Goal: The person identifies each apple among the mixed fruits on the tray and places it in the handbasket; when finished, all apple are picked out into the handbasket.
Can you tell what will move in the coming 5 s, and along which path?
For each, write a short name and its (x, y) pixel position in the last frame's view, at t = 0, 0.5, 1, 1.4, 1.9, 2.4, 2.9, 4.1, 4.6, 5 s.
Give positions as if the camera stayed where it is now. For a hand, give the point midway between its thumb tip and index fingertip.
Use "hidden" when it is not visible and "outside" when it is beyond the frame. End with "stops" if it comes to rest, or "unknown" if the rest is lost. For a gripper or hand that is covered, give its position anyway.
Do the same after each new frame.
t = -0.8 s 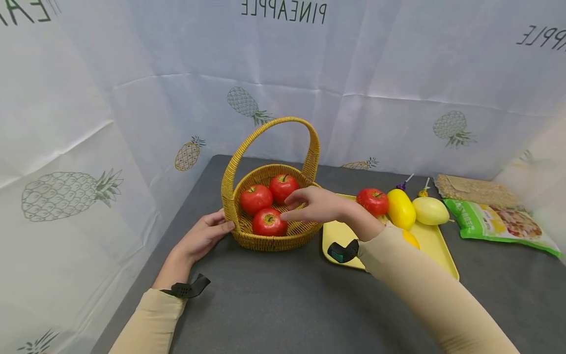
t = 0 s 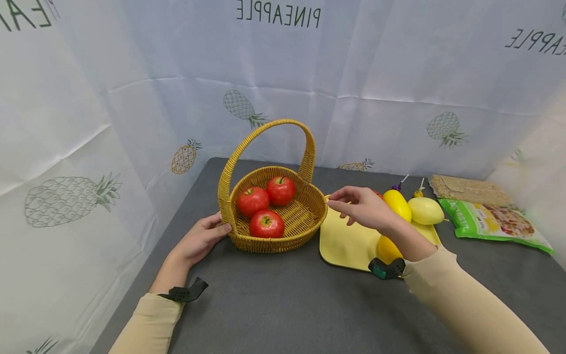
red apple: (367, 204) (367, 204) (367, 204) (367, 204) (367, 204) (367, 203) (363, 204) (355, 204) (352, 200) (349, 195)
right hand: (331, 204) (347, 202) (363, 201) (372, 191) (376, 192) (371, 192) (368, 195) (355, 202) (353, 197) (349, 191)

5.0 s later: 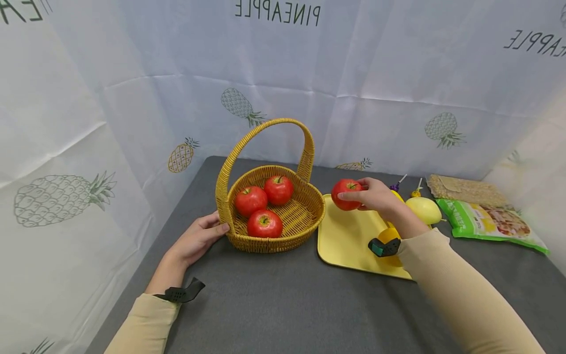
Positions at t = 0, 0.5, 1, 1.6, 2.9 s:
red apple: (347, 195) (340, 190) (329, 189) (312, 196) (294, 220)
right hand: (347, 191) (340, 186) (330, 185) (314, 190) (289, 216)

